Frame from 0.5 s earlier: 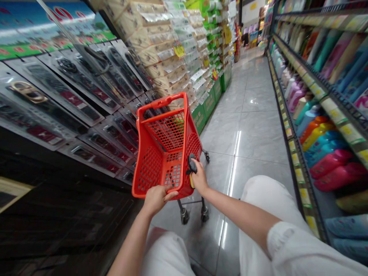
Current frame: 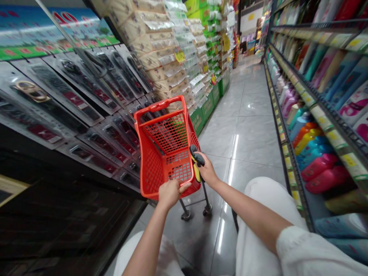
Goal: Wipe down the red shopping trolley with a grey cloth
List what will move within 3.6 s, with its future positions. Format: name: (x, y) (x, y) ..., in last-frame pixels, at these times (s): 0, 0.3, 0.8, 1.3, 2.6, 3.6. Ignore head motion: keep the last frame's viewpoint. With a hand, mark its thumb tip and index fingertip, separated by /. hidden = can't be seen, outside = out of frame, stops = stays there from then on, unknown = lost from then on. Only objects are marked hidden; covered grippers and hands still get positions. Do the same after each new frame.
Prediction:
red shopping trolley: (170, 151) (172, 149) (173, 149) (169, 149) (171, 151) (162, 159)
grey and yellow cloth: (196, 161) (206, 171) (207, 186) (203, 181) (194, 138) hidden
left hand: (189, 181)/(182, 191) (196, 176)/(188, 185) (187, 180)/(186, 179) (178, 181)/(172, 192) (185, 177)/(178, 189) (205, 178)/(201, 187)
right hand: (197, 165)/(195, 155) (204, 168)/(200, 160) (208, 180)/(207, 171) (204, 183)/(205, 172) (195, 143)/(196, 140) unknown

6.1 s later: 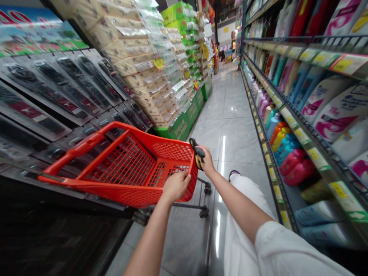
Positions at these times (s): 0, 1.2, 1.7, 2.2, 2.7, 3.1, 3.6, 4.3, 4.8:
red shopping trolley: (140, 168) (142, 166) (142, 167) (138, 168) (134, 171) (128, 177) (126, 179) (123, 180) (123, 181)
grey and yellow cloth: (197, 153) hidden (202, 170) (201, 170) (198, 166) (193, 179) (197, 184) (182, 175) (183, 165)
left hand: (190, 175)/(189, 181) (197, 166)/(195, 174) (196, 162)/(192, 169) (195, 163)/(193, 171) (177, 178)/(174, 182) (175, 183)/(171, 188) stops

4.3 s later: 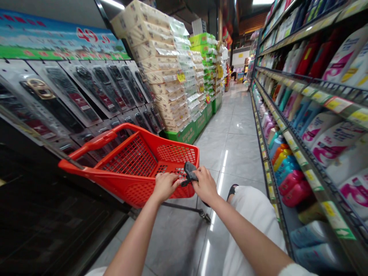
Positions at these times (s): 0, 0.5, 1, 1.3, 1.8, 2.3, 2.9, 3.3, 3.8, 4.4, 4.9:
red shopping trolley: (143, 167) (143, 167) (143, 168) (144, 167) (143, 167) (144, 167) (145, 165) (145, 165) (144, 166) (145, 171) (143, 175)
grey and yellow cloth: (190, 172) (193, 164) (203, 168) (201, 176) (201, 163) (202, 164) (199, 185) (202, 170) (205, 162) (208, 166) (208, 166)
left hand: (182, 181)/(180, 181) (183, 179)/(180, 181) (183, 181)/(180, 183) (185, 178)/(181, 180) (185, 178)/(181, 180) (185, 178)/(181, 181) (188, 171)/(184, 175) (191, 167)/(189, 168) (165, 169)/(162, 174) (170, 169)/(167, 173) (174, 169)/(171, 174)
right hand: (195, 177)/(192, 171) (197, 170)/(193, 164) (201, 159)/(200, 159) (200, 168)/(200, 166) (202, 162)/(203, 159) (201, 161)/(202, 158) (201, 175)/(203, 173) (204, 167)/(205, 160) (204, 161)/(201, 156) (207, 156)/(207, 156) (209, 156)/(208, 156)

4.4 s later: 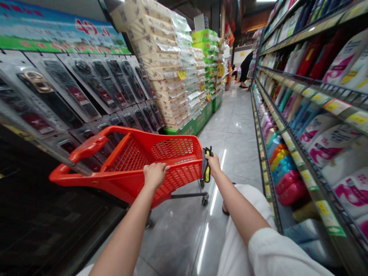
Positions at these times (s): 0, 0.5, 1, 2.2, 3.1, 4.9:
red shopping trolley: (144, 167) (142, 171) (142, 172) (137, 177) (139, 176) (134, 187)
grey and yellow cloth: (207, 164) (206, 164) (199, 168) (170, 168) (200, 170) hidden
left hand: (169, 166)/(166, 170) (172, 166)/(170, 171) (173, 166)/(170, 171) (159, 167)/(154, 180) (162, 171)/(155, 179) (167, 174)/(160, 185)
right hand: (206, 155)/(206, 154) (208, 155)/(207, 154) (200, 164)/(200, 159) (176, 174)/(168, 164) (201, 169)/(201, 163) unknown

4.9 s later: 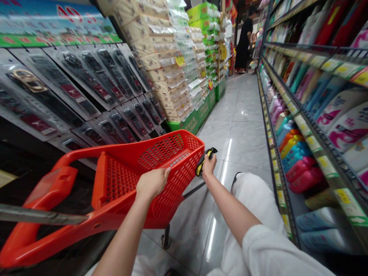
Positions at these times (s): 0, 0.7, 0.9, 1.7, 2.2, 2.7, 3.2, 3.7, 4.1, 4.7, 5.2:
red shopping trolley: (138, 182) (138, 183) (136, 183) (139, 180) (139, 182) (137, 185) (136, 192) (137, 191) (135, 190) (136, 188) (138, 184)
grey and yellow cloth: hidden (185, 172) (194, 166) (193, 157) (193, 151) (189, 154) (170, 176) (155, 186) (198, 150) (192, 153) (183, 161)
left hand: (170, 168)/(165, 179) (169, 163)/(166, 173) (169, 164)/(165, 174) (172, 164)/(167, 174) (170, 165)/(166, 176) (158, 178)/(156, 182) (138, 194)/(135, 199) (139, 191)/(136, 198) (140, 191)/(137, 197) (141, 188)/(138, 194) (146, 177)/(142, 189)

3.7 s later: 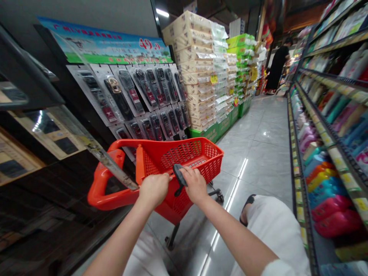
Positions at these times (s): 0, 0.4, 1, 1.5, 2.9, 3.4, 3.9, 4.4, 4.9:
red shopping trolley: (167, 177) (166, 176) (166, 175) (169, 172) (167, 170) (169, 168) (169, 167) (168, 168) (168, 170)
grey and yellow cloth: (179, 178) (218, 158) (213, 159) (204, 164) (215, 164) (217, 159) (212, 156) (204, 171) (198, 175)
left hand: (170, 178)/(165, 183) (170, 177)/(165, 182) (171, 175)/(166, 181) (177, 168)/(170, 178) (173, 171)/(171, 176) (177, 168)/(175, 172) stops
right hand: (188, 182)/(180, 170) (226, 160)/(219, 152) (216, 168)/(215, 155) (204, 173)/(204, 160) (214, 163)/(218, 158) (215, 159)/(216, 152) (209, 165)/(213, 153) (202, 175)/(205, 164) (197, 181)/(199, 169)

